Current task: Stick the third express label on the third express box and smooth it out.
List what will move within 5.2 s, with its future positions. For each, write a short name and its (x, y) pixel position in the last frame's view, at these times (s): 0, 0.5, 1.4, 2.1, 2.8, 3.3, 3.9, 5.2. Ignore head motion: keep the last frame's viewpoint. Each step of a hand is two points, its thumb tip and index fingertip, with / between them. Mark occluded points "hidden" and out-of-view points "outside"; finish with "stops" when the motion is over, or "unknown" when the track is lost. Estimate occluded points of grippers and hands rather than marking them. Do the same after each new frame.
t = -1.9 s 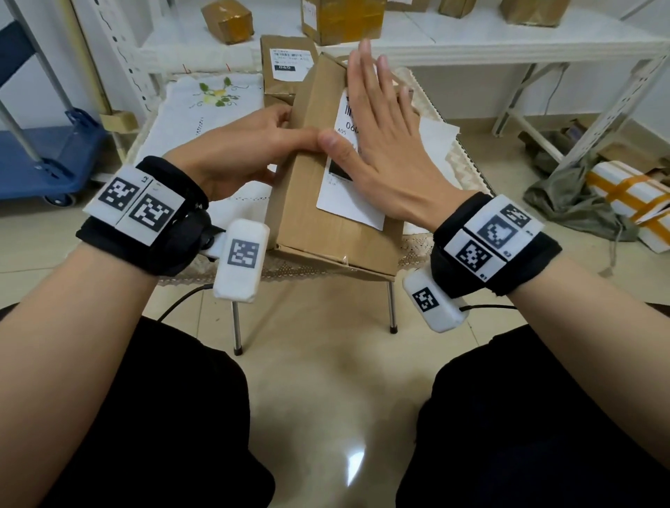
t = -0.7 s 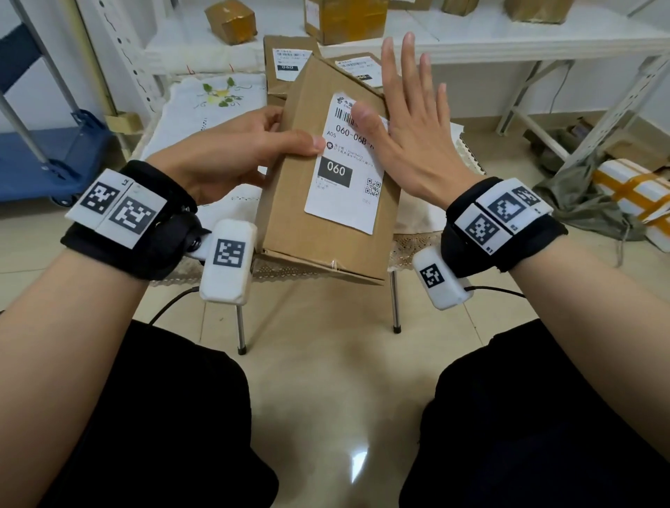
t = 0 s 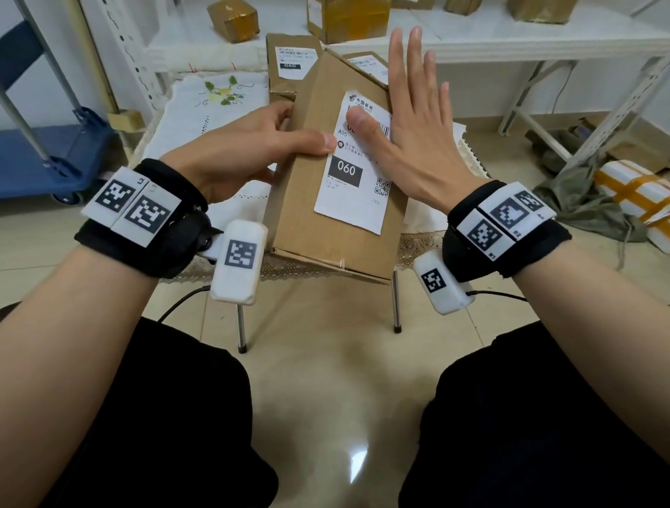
flat cardboard box with white shipping label: (341, 168) (342, 174) (340, 178) (347, 105) (340, 130) (354, 142) (342, 131) (331, 115)
left hand: (336, 143)/(325, 118) (335, 151)/(326, 130) (334, 159)/(329, 130) (290, 80)/(293, 95) (313, 82)/(293, 94) (327, 88)/(296, 94) (313, 69)/(289, 90) (374, 92)/(309, 19)
right hand: (353, 114)/(399, 44) (367, 95)/(421, 36) (369, 81)/(367, 107) (439, 48)/(408, 92) (346, 113)/(389, 34) (373, 91)/(428, 18) (356, 121)/(405, 48) (382, 68)/(400, 80)

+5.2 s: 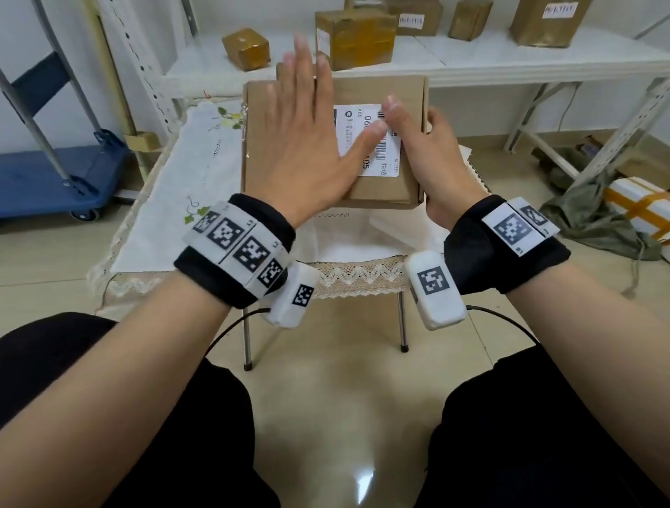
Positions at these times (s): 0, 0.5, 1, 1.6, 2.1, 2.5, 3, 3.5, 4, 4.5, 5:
flat cardboard box with white shipping label: (336, 141) (335, 155) (334, 156) (332, 158) (349, 133) (352, 130) (357, 124) (351, 98) (371, 119) (348, 106) (346, 105)
left hand: (377, 122)/(316, 55) (347, 122)/(281, 59) (371, 140)/(310, 69) (336, 98)/(268, 41) (357, 127)/(296, 60) (350, 136)/(283, 74) (338, 119)/(281, 64) (333, 111)/(325, 120) (364, 103)/(338, 109) (330, 92)/(319, 103) (334, 86)/(320, 96)
right hand: (385, 99)/(403, 108) (385, 117)/(414, 114) (380, 118)/(412, 114) (374, 114)/(412, 114) (407, 98)/(442, 96) (411, 94)/(448, 102) (417, 95)/(443, 99) (415, 101)/(413, 119) (360, 108)/(401, 48) (333, 152)/(365, 81) (338, 145)/(375, 72)

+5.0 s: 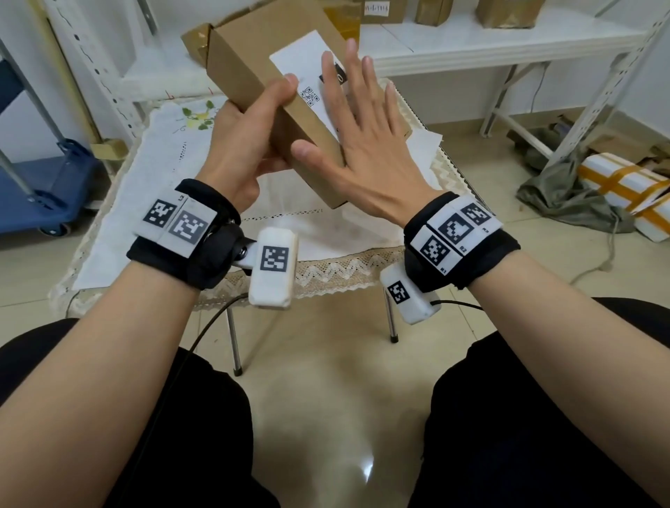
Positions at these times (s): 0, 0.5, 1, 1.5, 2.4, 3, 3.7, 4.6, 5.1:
flat cardboard box with white shipping label: (307, 97) (289, 100) (287, 105) (287, 103) (314, 132) (332, 150) (296, 159) (305, 154) (282, 184)
left hand: (290, 78)/(280, 90) (271, 78)/(258, 91) (269, 84)/(258, 97) (266, 79)/(263, 94) (284, 101)/(268, 104) (305, 122)/(292, 116) (343, 108)/(283, 43) (274, 87)/(202, 31) (325, 115)/(276, 42)
right hand: (299, 140)/(333, 61) (326, 109)/(370, 42) (284, 157)/(318, 77) (300, 143)/(335, 66) (320, 116)/(363, 50) (338, 76)/(393, 22) (317, 93)/(352, 83) (338, 87)/(369, 77) (312, 119)/(334, 83)

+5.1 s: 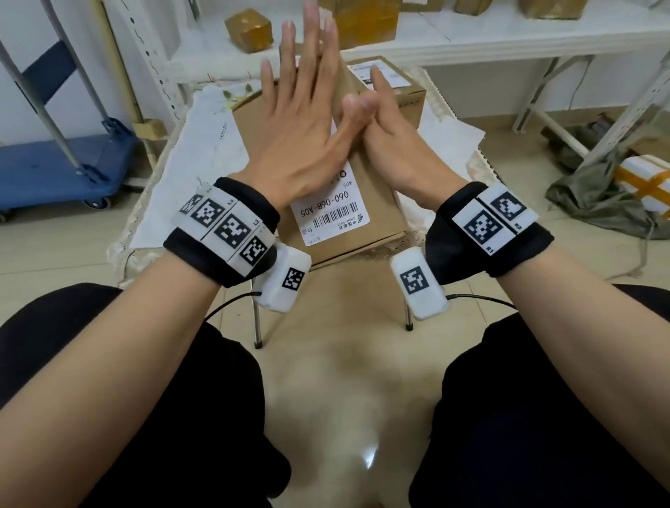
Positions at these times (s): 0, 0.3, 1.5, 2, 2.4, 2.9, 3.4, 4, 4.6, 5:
flat cardboard box with white shipping label: (319, 162) (319, 155) (327, 137) (347, 103) (353, 128) (344, 127) (343, 120) (315, 86) (320, 82) (330, 84)
left hand: (368, 97)/(327, 28) (350, 77)/(302, 5) (342, 81)/outside (320, 100)/(314, 83) (348, 120)/(343, 82) (336, 112)/(330, 94) (337, 102)/(331, 80) (292, 58)/(284, 72) (315, 56)/(283, 66) (328, 62)/(289, 70)
right hand: (353, 101)/(375, 68) (347, 91)/(377, 56) (371, 75)/(400, 40) (395, 56)/(441, 19) (341, 84)/outside (376, 65)/(432, 3) (370, 67)/(416, 3) (311, 136)/(341, 60) (303, 123)/(335, 46) (305, 106)/(347, 25)

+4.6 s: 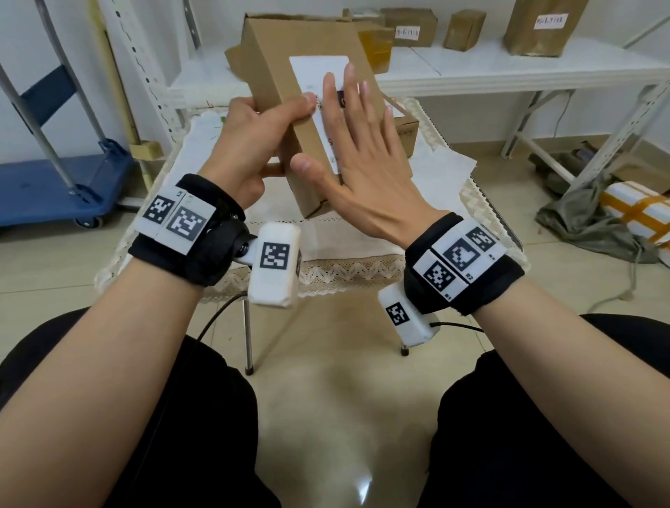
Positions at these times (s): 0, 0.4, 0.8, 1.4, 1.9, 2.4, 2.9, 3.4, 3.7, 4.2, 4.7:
flat cardboard box with white shipping label: (317, 115) (326, 117) (306, 105) (300, 103) (315, 108) (353, 147) (371, 156) (365, 149) (372, 157) (351, 135) (279, 87)
left hand: (312, 92)/(280, 99) (325, 97)/(287, 103) (306, 86)/(267, 94) (293, 88)/(258, 97) (300, 99)/(266, 89) (343, 136)/(314, 107) (365, 150)/(335, 103) (359, 139)/(328, 104) (365, 156)/(335, 116) (334, 129)/(308, 100) (273, 101)/(268, 102)
right hand: (300, 156)/(332, 82) (302, 140)/(343, 63) (304, 155)/(341, 75) (322, 139)/(370, 61) (341, 126)/(390, 59) (378, 82)/(430, 26) (324, 61)/outside (379, 51)/outside (326, 85)/(371, 6) (367, 91)/(411, 28) (350, 118)/(373, 109)

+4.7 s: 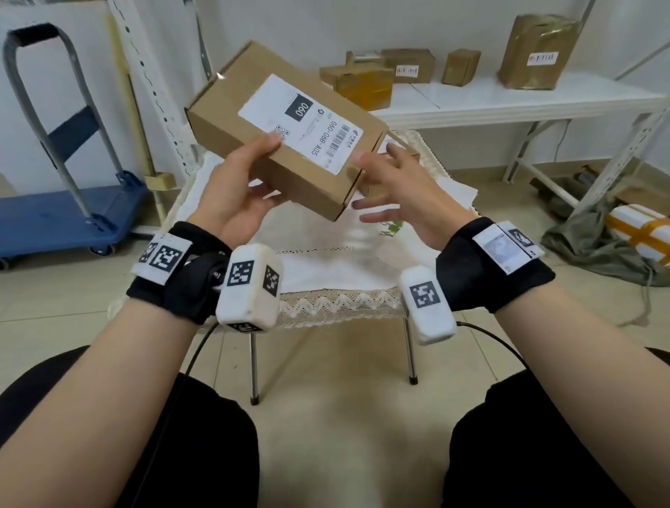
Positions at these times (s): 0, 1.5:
flat cardboard box with white shipping label: (288, 130) (242, 123)
left hand: (282, 143)/(277, 143) (229, 150)/(231, 160)
right hand: (354, 157)/(375, 147) (322, 144)/(316, 158)

